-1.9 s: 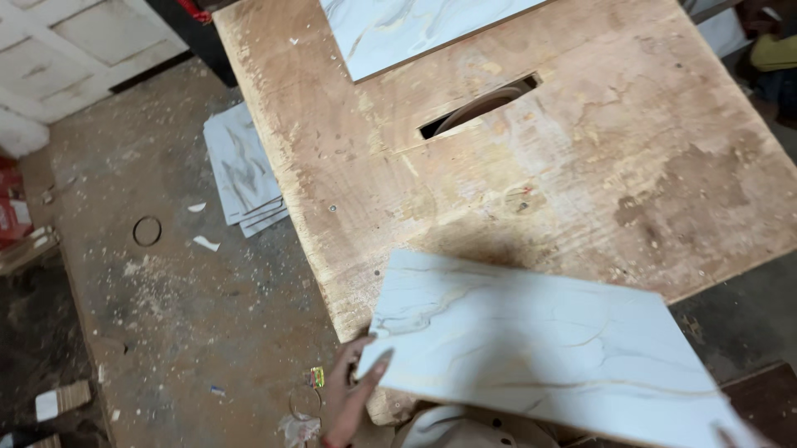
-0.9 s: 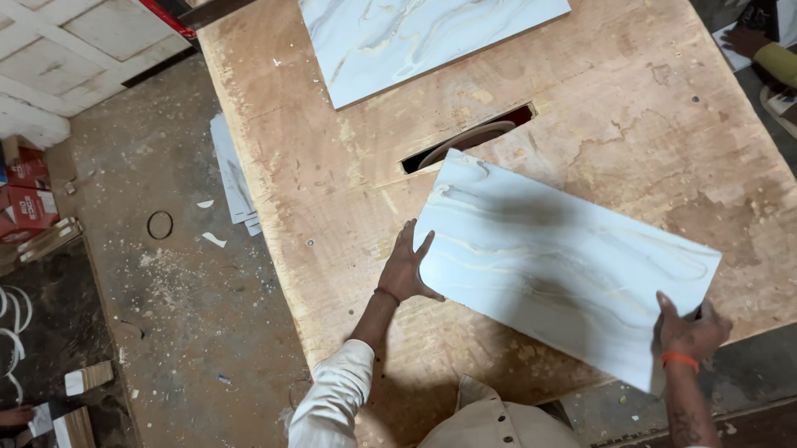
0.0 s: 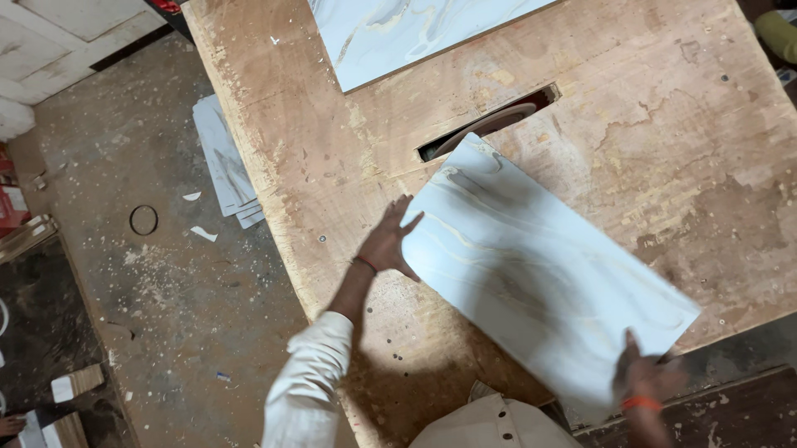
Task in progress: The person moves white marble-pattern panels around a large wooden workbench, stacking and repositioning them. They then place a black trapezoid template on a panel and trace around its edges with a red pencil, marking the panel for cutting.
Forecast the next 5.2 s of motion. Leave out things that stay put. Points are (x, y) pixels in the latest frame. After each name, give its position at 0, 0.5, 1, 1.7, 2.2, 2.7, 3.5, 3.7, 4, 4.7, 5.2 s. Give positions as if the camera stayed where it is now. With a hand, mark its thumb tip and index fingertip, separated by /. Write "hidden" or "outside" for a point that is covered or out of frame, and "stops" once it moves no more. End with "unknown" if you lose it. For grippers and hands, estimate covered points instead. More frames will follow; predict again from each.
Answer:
white marble-pattern panel: (542, 264) (574, 257) (615, 179) (503, 274) (601, 243) (623, 177) (597, 347) (573, 317) (249, 374) (603, 226) (613, 207)
left hand: (418, 282)/(424, 212) (454, 299)/(439, 231) (547, 280)/(494, 231) (378, 256)/(400, 193) (481, 302)/(449, 240) (544, 292)/(495, 253) (445, 367)/(414, 330) (411, 362)/(412, 321) outside/(114, 403) (487, 331)/(456, 264) (490, 286)/(458, 239)
right hand: (627, 331)/(648, 347) (682, 279)/(711, 297) (728, 113)/(752, 125) (572, 368)/(580, 374) (712, 246)/(748, 255) (700, 116)/(759, 99) (767, 436)/outside unknown

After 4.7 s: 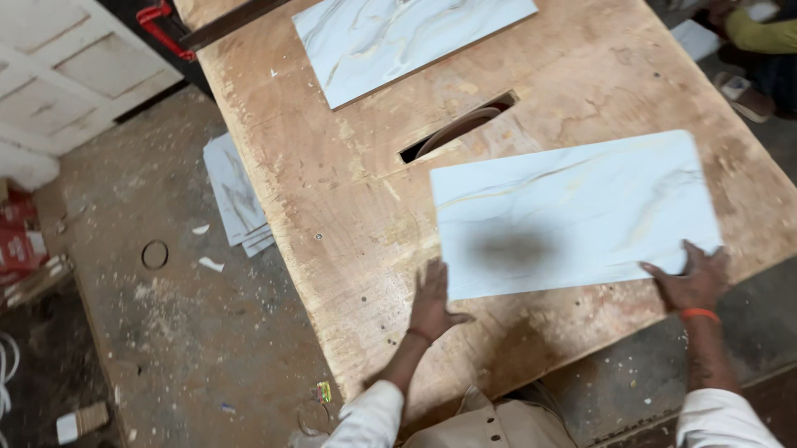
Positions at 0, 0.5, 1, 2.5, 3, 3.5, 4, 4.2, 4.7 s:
white marble-pattern panel: (573, 214) (581, 198) (535, 257) (568, 234) (481, 268) (541, 261) (592, 158) (573, 202) (509, 366)
left hand: (477, 323)/(443, 261) (477, 281)/(443, 238) (402, 271)/(404, 219) (440, 285)/(419, 236) (365, 228)/(379, 182) (412, 275)/(403, 221) (524, 276)/(492, 239) (500, 305)/(469, 269) (355, 398)/(344, 380)
right hand: (632, 259)/(684, 231) (677, 220)/(729, 213) (611, 372)/(618, 384) (682, 289)/(699, 310) (516, 391)/(517, 406) (638, 339)/(659, 362) (673, 143)/(700, 154) (680, 213)/(706, 227) (665, 397)/(679, 389)

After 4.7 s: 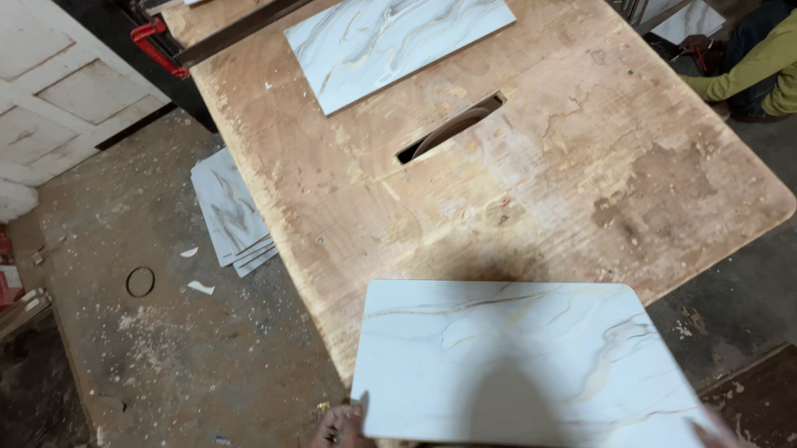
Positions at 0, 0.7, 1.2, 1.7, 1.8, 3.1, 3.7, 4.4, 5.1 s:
white marble-pattern panel: (517, 358) (531, 283) (551, 247) (565, 244) (566, 244) (583, 193) (502, 284) (575, 210) (484, 298)
left hand: (364, 403)/(351, 386) (427, 284)/(396, 229) (456, 292)/(431, 231) (462, 291)/(438, 230) (460, 291)/(437, 229) (528, 266)/(480, 224) (376, 256)/(390, 206) (510, 280)/(469, 236) (354, 372)/(332, 377)
right hand: (672, 377)/(683, 369) (626, 290)/(648, 287) (646, 231)/(667, 233) (655, 218)/(671, 218) (654, 222)/(671, 223) (643, 96)/(666, 110) (578, 347)/(573, 347) (644, 108)/(655, 113) (568, 249)/(578, 212)

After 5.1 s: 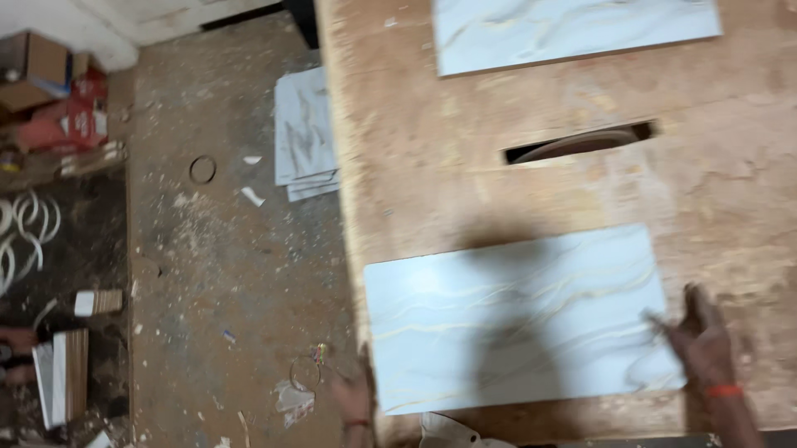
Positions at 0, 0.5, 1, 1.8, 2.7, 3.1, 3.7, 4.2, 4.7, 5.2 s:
white marble-pattern panel: (521, 317) (264, 377) (230, 211) (308, 134) stops
white marble-pattern panel: (575, 25) (575, 25) (575, 25) (575, 25) (567, 33) (444, 111) (455, 301) (520, 358) (647, 335) (661, 286)
left hand: (373, 345)/(349, 338) (134, 407)/(136, 399) (210, 208)/(196, 198) (287, 210)/(290, 207) (477, 21)/outside (347, 119)/(345, 94) (351, 345)/(370, 342) (397, 356)/(414, 282) (521, 359)/(518, 275) (535, 316)/(528, 234)
right hand: (654, 323)/(684, 286) (367, 365)/(381, 336) (312, 301)/(323, 293) (330, 206)/(339, 204) (468, 54)/(530, 64) (351, 191)/(399, 188) (415, 445)/outside outside (740, 428)/outside (758, 358)/outside

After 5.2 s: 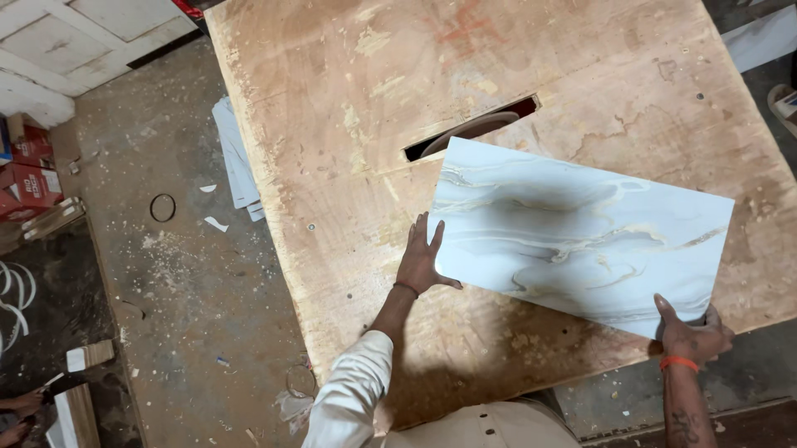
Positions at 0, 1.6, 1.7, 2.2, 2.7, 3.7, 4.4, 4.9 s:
white marble-pattern panel: (578, 236) (597, 189) (584, 220) (486, 280) (493, 283) (599, 184) (509, 377) (534, 309)
left hand: (462, 289)/(442, 217) (502, 285)/(462, 222) (475, 291)/(449, 223) (367, 239)/(391, 185) (375, 247)/(393, 192) (504, 300)/(466, 258) (303, 381)/(291, 347) (418, 297)/(392, 245)
right hand: (655, 286)/(706, 298) (715, 196)/(754, 199) (697, 248)/(725, 271) (512, 401)/(506, 400) (514, 399)/(519, 409) unknown

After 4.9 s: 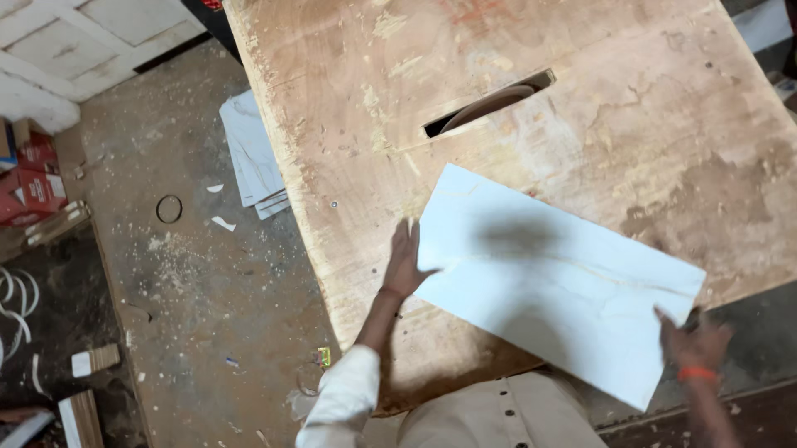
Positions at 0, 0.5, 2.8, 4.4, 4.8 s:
white marble-pattern panel: (554, 280) (582, 227) (617, 169) (612, 153) (552, 291)
left hand: (439, 272)/(413, 221) (459, 272)/(445, 209) (531, 261)/(487, 205) (548, 261)/(491, 217) (462, 342)/(431, 280)
right hand: (656, 310)/(690, 305) (669, 246)/(707, 262) (698, 112)/(749, 122) (683, 107)/(714, 100) (670, 343)/(700, 348)

